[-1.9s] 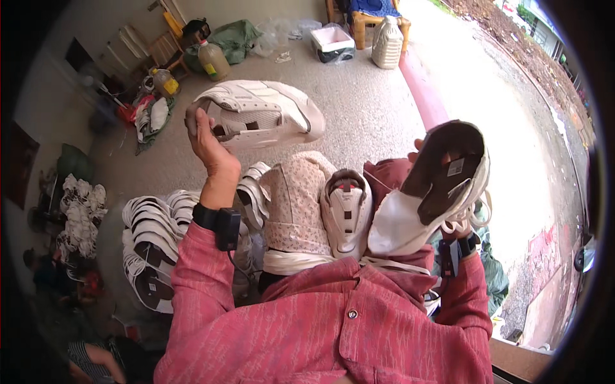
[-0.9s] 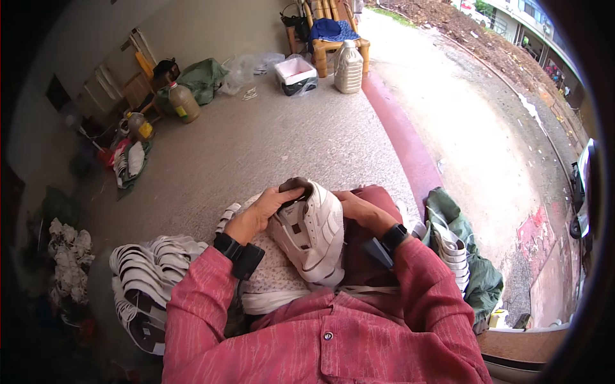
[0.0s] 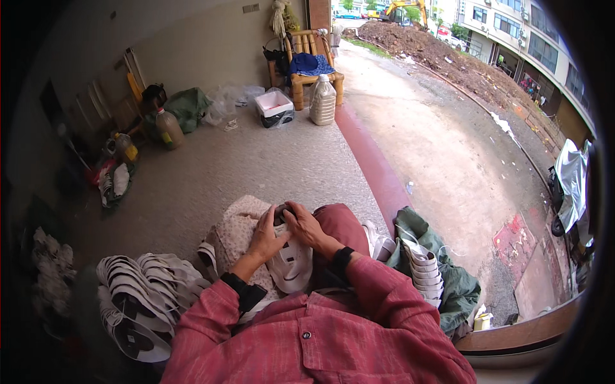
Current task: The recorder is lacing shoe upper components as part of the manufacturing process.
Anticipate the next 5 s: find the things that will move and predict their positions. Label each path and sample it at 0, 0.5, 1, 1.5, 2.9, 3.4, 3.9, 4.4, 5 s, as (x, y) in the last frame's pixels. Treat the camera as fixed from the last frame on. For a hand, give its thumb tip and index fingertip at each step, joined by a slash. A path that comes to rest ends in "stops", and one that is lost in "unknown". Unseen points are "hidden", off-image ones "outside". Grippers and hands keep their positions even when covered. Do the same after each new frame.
flat white shoelace: hidden hidden hidden hidden hidden (269, 289) (271, 294) (314, 271) (280, 258)
left hand: (290, 233)/(272, 204) (279, 231)/(267, 212) (273, 222)/(278, 216) (304, 238)/(288, 216) (258, 306)/(258, 304) (238, 282)/(234, 288) (245, 296)/(243, 292) (314, 284)/(323, 254) (124, 271)/(135, 286)
right hand: (286, 213)/(287, 202) (285, 221)/(280, 211) (299, 216)/(289, 205) (304, 215)/(296, 203) (350, 290)/(346, 284) (335, 290)/(329, 283) (332, 293)/(327, 288) (329, 270)/(326, 263) (397, 230)/(398, 230)

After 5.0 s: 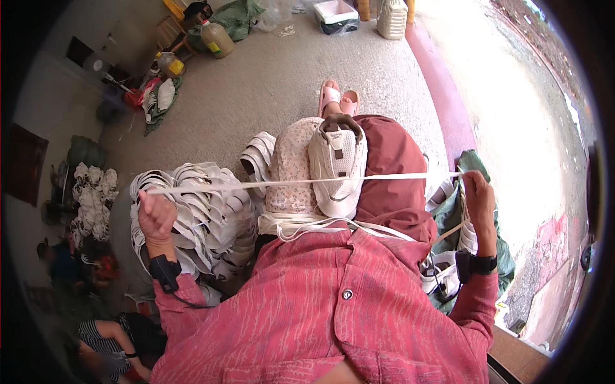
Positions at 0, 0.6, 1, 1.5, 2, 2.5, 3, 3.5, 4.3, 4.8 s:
flat white shoelace: (322, 180) (347, 201) (340, 229) (341, 206) (344, 207) (346, 207) (343, 207) (340, 207) (335, 207) (329, 177)
left hand: (140, 194)/(150, 209) (144, 194)/(147, 191) (130, 188)/(133, 185) (331, 154)/(332, 151) (338, 180)/(339, 173) (338, 178)/(338, 173) (335, 182)/(335, 171) (332, 184)/(330, 171) (297, 166)/(296, 164) (226, 157)/(231, 163)
right hand: (464, 176)/(464, 176) (539, 188)/(536, 183) (547, 218)/(545, 213) (387, 159)/(382, 153) (357, 181)/(355, 176) (358, 183)/(357, 178) (356, 181)/(355, 175) (350, 179)/(350, 174) (371, 179)/(370, 172) (430, 181)/(422, 180)

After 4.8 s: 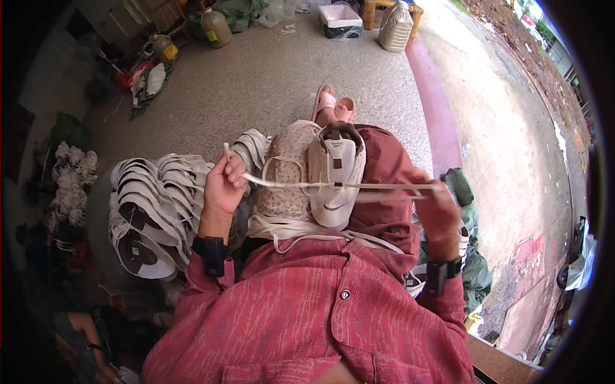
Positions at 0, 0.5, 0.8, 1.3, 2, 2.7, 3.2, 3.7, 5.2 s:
left hand: (223, 151)/(228, 158) (158, 159)/(160, 152) (97, 182)/(97, 176) (92, 189)/(90, 183) (94, 196)/(92, 190) (181, 143)/(185, 134) (346, 163)/(339, 127) (346, 160)/(340, 127) (313, 198)/(312, 196)
right hand: (430, 198)/(422, 197) (533, 234)/(533, 226) (520, 239)/(514, 226) (479, 207)/(474, 202) (478, 209)/(472, 209) (445, 184)/(454, 166) (360, 141)/(356, 141) (350, 120)/(353, 130) (361, 190)/(361, 188)

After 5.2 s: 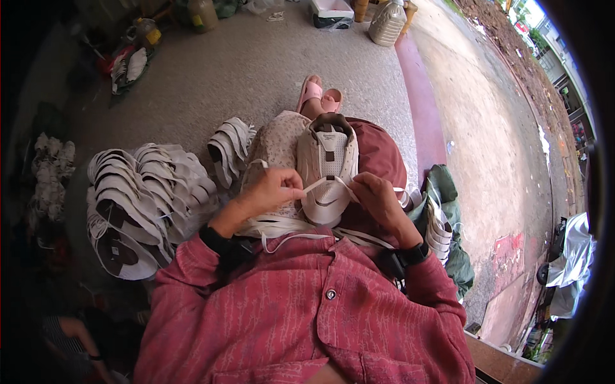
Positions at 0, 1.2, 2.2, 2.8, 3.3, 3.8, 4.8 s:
left hand: (302, 194)/(300, 193) (335, 177)/(338, 172) (313, 149)/(312, 144) (310, 192)/(310, 192) (313, 193)/(312, 188) (315, 179)/(314, 170) (309, 162)/(308, 162)
right hand: (352, 187)/(351, 186) (347, 186)/(345, 166) (349, 183)/(351, 173) (338, 181)/(336, 172) (344, 175)/(345, 175) stops

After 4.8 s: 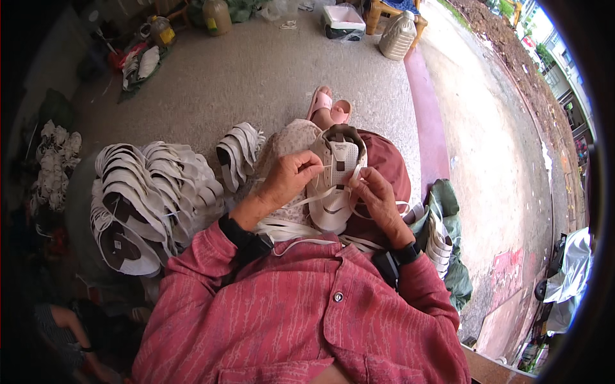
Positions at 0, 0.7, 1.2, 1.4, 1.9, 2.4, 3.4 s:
left hand: (319, 169)/(318, 169) (323, 187)/(316, 186) (332, 185)/(329, 180) (328, 183)/(326, 170) (324, 187)/(332, 164) (329, 190)/(329, 174) (344, 164)/(347, 148)
right hand: (353, 181)/(352, 181) (368, 169)/(367, 168) (337, 175)/(334, 171) (339, 178)/(337, 173) (342, 179)/(338, 176) (338, 182)/(334, 181) (356, 144)/(354, 140)

